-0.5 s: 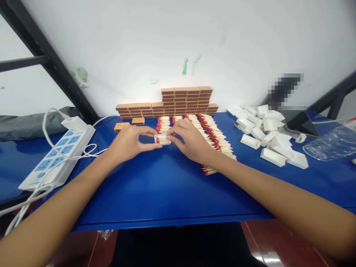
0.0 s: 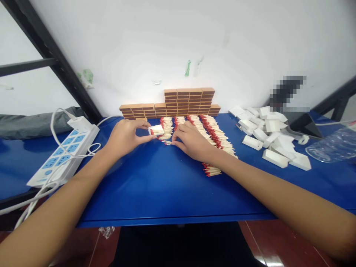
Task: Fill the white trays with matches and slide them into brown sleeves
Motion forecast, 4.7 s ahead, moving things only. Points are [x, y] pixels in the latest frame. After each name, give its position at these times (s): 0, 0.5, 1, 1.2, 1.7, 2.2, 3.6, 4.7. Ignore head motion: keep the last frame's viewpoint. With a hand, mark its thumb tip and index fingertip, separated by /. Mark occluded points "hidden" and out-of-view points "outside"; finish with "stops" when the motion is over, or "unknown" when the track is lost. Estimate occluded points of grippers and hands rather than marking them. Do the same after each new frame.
white matchbox tray: [156, 131] [157, 133] [165, 138] [159, 131] [159, 132] [157, 132] [156, 124] [167, 140]
left hand: [155, 136]/[151, 129] [156, 139]/[153, 131] [165, 144]/[161, 135] [158, 136]/[154, 130] [159, 137]/[154, 131] [157, 137]/[152, 131] [155, 129]/[151, 123] [166, 145]/[164, 136]

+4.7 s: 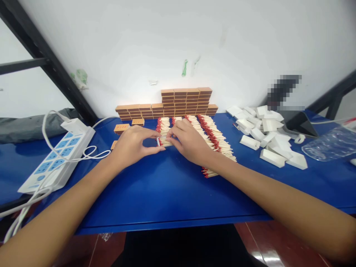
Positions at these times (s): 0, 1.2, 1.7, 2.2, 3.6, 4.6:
white matchbox tray: [165, 142] [155, 133] [163, 139] [153, 130] [153, 130] [154, 134]
left hand: [164, 147]/[161, 137] [153, 138]/[150, 132] [162, 145]/[159, 137] [153, 135]/[148, 129] [152, 136]/[147, 130] [154, 140]/[150, 132]
right hand: [169, 135]/[170, 140] [167, 143]/[169, 147] [169, 135]/[168, 140] [168, 143]/[166, 144] stops

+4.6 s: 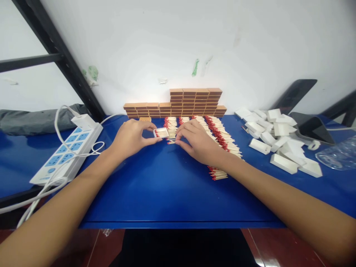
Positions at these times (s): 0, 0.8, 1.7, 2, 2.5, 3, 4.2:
white matchbox tray: [161, 133] [169, 140] [164, 133] [165, 132] [164, 134] [168, 136] [173, 143]
left hand: [161, 138]/[157, 131] [169, 147]/[165, 138] [163, 137]/[158, 131] [164, 137]/[159, 131] [164, 140]/[160, 133] [168, 142]/[164, 134] [172, 149]/[169, 139]
right hand: [177, 141]/[177, 144] [179, 136]/[179, 139] [178, 143]/[180, 145] [174, 142]/[175, 144] [178, 137]/[180, 140] [178, 133]/[177, 137] [176, 136]/[177, 139]

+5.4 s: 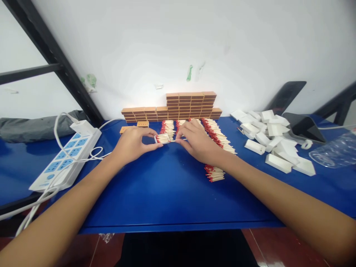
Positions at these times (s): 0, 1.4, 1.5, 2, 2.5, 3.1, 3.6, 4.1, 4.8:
white matchbox tray: [162, 139] [171, 152] [171, 152] [172, 152] [171, 151] [170, 149] [175, 142] [176, 138] [173, 144]
brown matchbox sleeve: [126, 129] [126, 129] [126, 129] [126, 129] [126, 129] [126, 129] [139, 126] [169, 137] [170, 142]
left hand: [163, 145]/[159, 138] [170, 158]/[169, 152] [170, 159]/[170, 152] [170, 158]/[169, 152] [169, 157]/[167, 150] [146, 143]/[143, 125] [141, 134]/[139, 126] [164, 147]/[163, 134] [166, 151]/[166, 139]
right hand: [176, 140]/[177, 143] [172, 148]/[170, 151] [172, 148]/[171, 150] [174, 146]/[172, 149] [173, 146]/[171, 150] [173, 156]/[169, 146] [177, 148]/[178, 142] [178, 144]/[180, 139] [178, 150]/[172, 142]

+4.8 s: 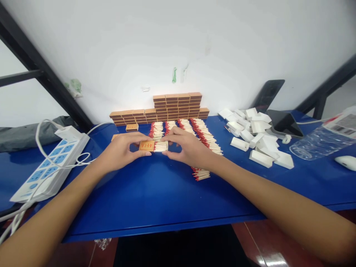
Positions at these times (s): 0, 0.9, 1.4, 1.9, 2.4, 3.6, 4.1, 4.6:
white matchbox tray: [160, 146] [164, 156] [126, 138] [118, 149] [124, 138] hidden hidden hidden
brown matchbox sleeve: [147, 146] [158, 153] [119, 137] [112, 147] [118, 137] hidden hidden hidden
white matchbox tray: [240, 144] [240, 144] [240, 144] [240, 144] [240, 144] [240, 144] [240, 144] [213, 149]
red-tipped match: hidden hidden hidden [175, 140] [175, 140] [168, 147] [173, 147] [173, 147]
left hand: [153, 154]/[154, 142] [161, 171]/[167, 139] [129, 149]/[126, 135] [119, 154]/[119, 146] [130, 145]/[123, 138] [129, 137]/[125, 132] [135, 135]/[135, 132] [143, 140]/[144, 138]
right hand: [165, 152]/[159, 145] [156, 171]/[157, 141] [159, 152]/[162, 136] [183, 121]/[188, 120] [233, 122]/[235, 123] [173, 147]/[175, 146] [225, 125]/[224, 122] unknown

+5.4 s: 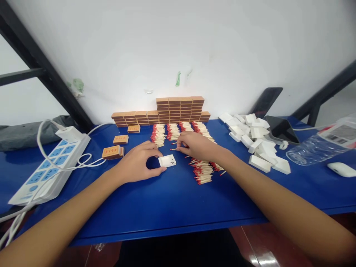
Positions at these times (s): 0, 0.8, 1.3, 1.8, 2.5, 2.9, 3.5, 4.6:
red-tipped match: [175, 149] [163, 161] hidden hidden hidden hidden hidden hidden
left hand: [165, 168]/[165, 161] [164, 165]/[159, 159] stops
right hand: [178, 149]/[180, 149] [168, 156]/[170, 160] [174, 145]/[175, 148] [178, 141]/[180, 144] [170, 153]/[172, 156] [171, 157]/[172, 155] [176, 154]/[179, 157] [171, 153]/[170, 157]

